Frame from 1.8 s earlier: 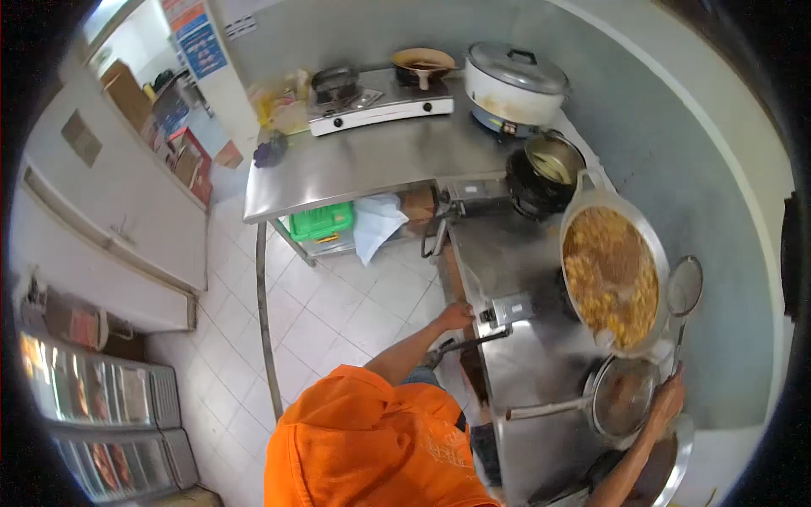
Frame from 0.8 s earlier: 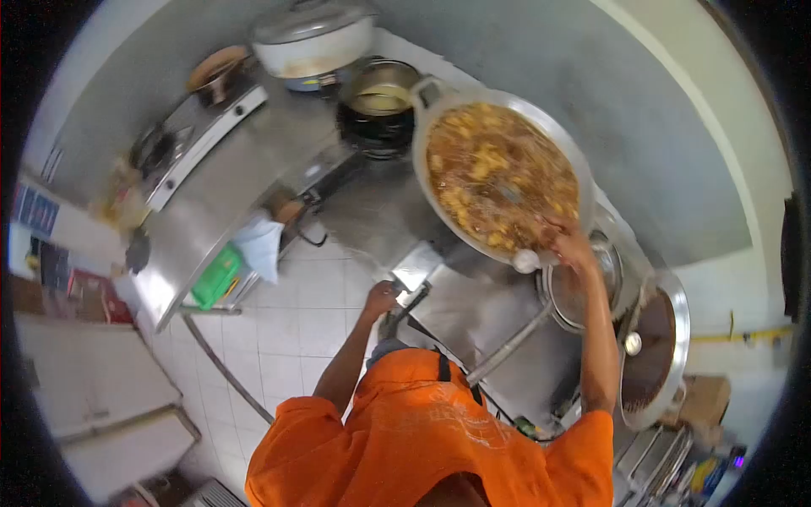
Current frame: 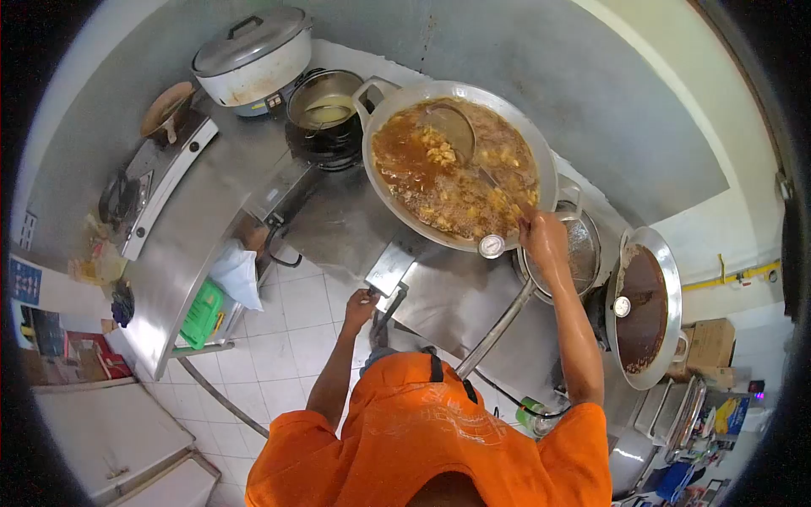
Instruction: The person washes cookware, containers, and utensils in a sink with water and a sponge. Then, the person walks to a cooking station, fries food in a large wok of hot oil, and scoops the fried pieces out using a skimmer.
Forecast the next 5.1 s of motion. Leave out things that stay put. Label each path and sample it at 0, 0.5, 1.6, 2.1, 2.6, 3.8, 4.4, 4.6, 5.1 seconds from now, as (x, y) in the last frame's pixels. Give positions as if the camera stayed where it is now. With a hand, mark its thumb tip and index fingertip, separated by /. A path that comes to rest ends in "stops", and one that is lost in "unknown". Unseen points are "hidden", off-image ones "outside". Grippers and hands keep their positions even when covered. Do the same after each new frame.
small wire-handled mesh skimmer: (447, 134) (445, 126) (635, 203) (585, 246) (569, 150) (430, 146) (429, 142) (440, 141) (518, 163)
right hand: (524, 222)/(521, 203) (506, 213)/(509, 196) (604, 325)/(616, 310) (573, 351)/(584, 325) (592, 278)/(597, 245) (502, 221)/(507, 216) (519, 233)/(522, 229) (521, 237)/(525, 234) (558, 266)/(565, 269)

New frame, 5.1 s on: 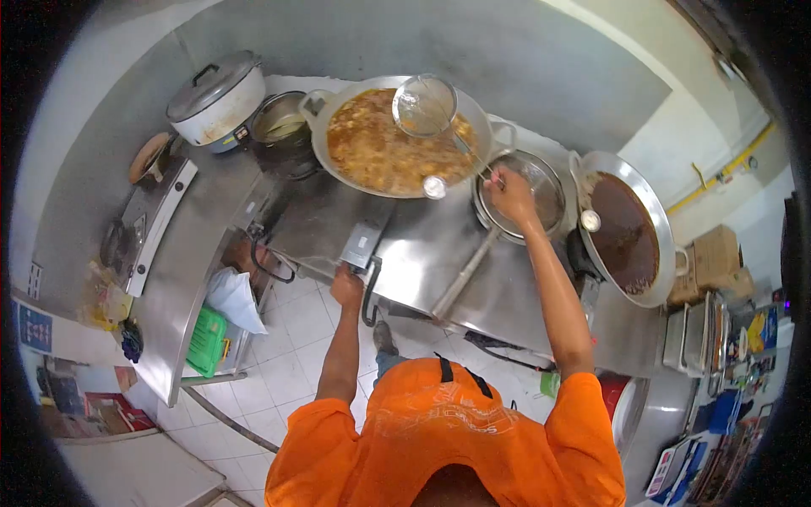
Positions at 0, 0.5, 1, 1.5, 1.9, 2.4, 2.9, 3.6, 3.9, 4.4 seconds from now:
small wire-handled mesh skimmer: (424, 106) (550, 172) (539, 221) (547, 207) (543, 218) (557, 211) (588, 157) (499, 99) (483, 102) (464, 97)
large long-handled steel strainer: (526, 194) (521, 200) (517, 220) (527, 200) (526, 201) (530, 202) (527, 178) (378, 62) (375, 88) (368, 131)
left hand: (353, 276)/(347, 267) (483, 307)/(485, 308) (480, 345)/(481, 344) (486, 356)/(477, 346) (479, 356)/(472, 339) (483, 367)/(484, 351) (440, 344)/(441, 330) (272, 155)/(266, 152) (275, 178)/(269, 177) (311, 212)/(322, 227)
right hand: (493, 182)/(501, 184) (555, 275)/(561, 270) (548, 297)/(554, 281) (541, 309)/(548, 293) (534, 310)/(538, 303) (548, 317)/(550, 318) (577, 300)/(582, 306) (513, 235)/(518, 238) (501, 233)/(505, 237) (508, 177)/(510, 165)

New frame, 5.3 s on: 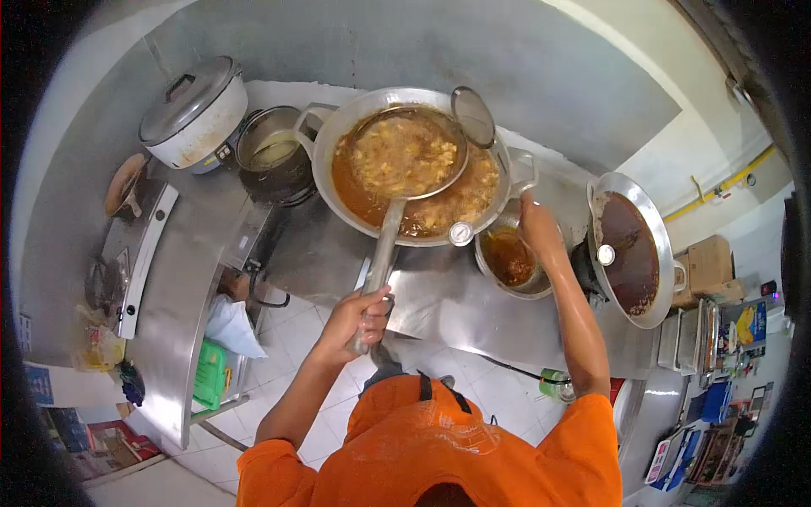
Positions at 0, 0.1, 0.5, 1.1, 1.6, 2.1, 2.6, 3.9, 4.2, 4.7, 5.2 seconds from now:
small wire-handled mesh skimmer: (473, 118) (480, 116) (518, 110) (636, 185) (634, 228) (609, 228) (575, 221) (433, 190) (424, 167) (556, 187) (567, 233)
large long-handled steel strainer: (405, 155) (407, 153) (415, 140) (551, 199) (567, 257) (538, 259) (530, 257) (528, 249) stops
batch of golden fried pieces: (404, 156) (404, 154) (410, 148) (550, 206) (571, 268) (541, 267) (531, 264) (525, 248) stops
left hand: (385, 293)/(392, 293) (391, 297)/(395, 295) (428, 320)/(426, 313) (587, 425)/(586, 412) (584, 455)/(586, 442) (549, 421)/(547, 412) (494, 398)/(494, 388) (325, 382)/(323, 381) (329, 389)/(327, 387) (347, 394)/(346, 391) (355, 368)/(353, 366)
right hand: (525, 217)/(526, 207) (527, 216)/(529, 209) (550, 233)/(551, 232) (629, 295)/(632, 291) (631, 323)/(636, 322) (617, 324)/(618, 319) (583, 314)/(585, 313) (527, 233)/(531, 231) (512, 242)/(520, 243) (603, 304)/(608, 305) (575, 345)/(579, 331)

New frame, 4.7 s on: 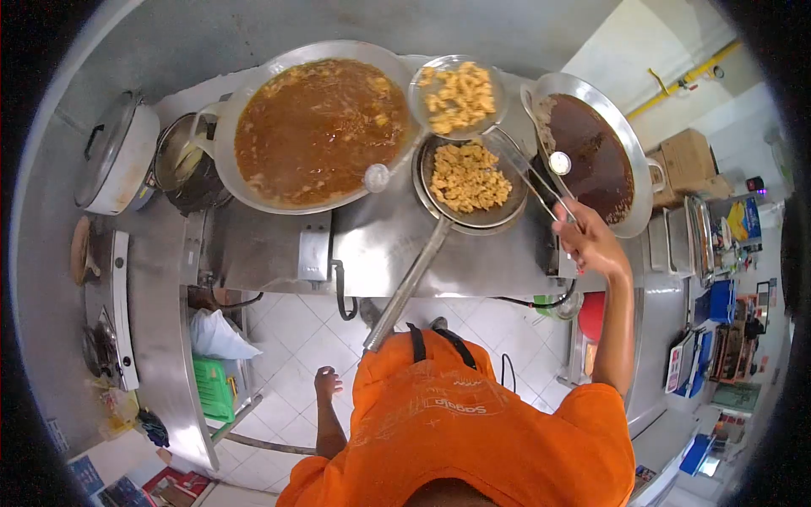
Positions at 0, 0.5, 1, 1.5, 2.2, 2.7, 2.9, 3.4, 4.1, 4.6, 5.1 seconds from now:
small wire-handled mesh skimmer: (457, 98) (507, 148) (415, 52) (362, 127) (296, 154) (313, 125) (333, 123) (339, 91) (249, 98) (460, 108) (507, 151)
left hand: (332, 370)/(330, 367) (330, 343)/(329, 340) (313, 350)/(313, 348) (310, 371)/(310, 370) (336, 371)/(337, 369) (348, 381)/(348, 380) (329, 369)/(329, 368) (314, 363)/(314, 362) (308, 377)/(307, 374) (354, 389)/(353, 387) (374, 396)/(371, 393)
right hand: (555, 227)/(562, 226) (545, 271)/(547, 254) (496, 173)/(498, 160) (470, 155)/(474, 149) (399, 158)/(404, 157) (413, 166)/(423, 167) (428, 176)/(435, 176) (406, 120)/(405, 124) (323, 138)/(329, 133) (558, 222)/(563, 221) (547, 251)/(551, 244)

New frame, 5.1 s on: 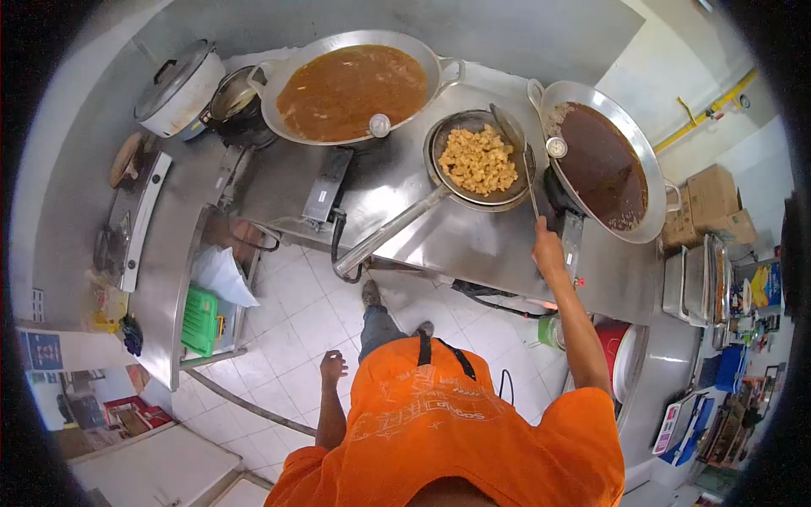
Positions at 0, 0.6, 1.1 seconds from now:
small wire-handled mesh skimmer: (507, 129) (404, 35) (338, 85)
left hand: (341, 355)/(340, 352) (321, 344)/(322, 342) (299, 345)/(302, 346)
right hand: (537, 232)/(543, 229) (467, 106)/(468, 98) (392, 101)/(393, 97)

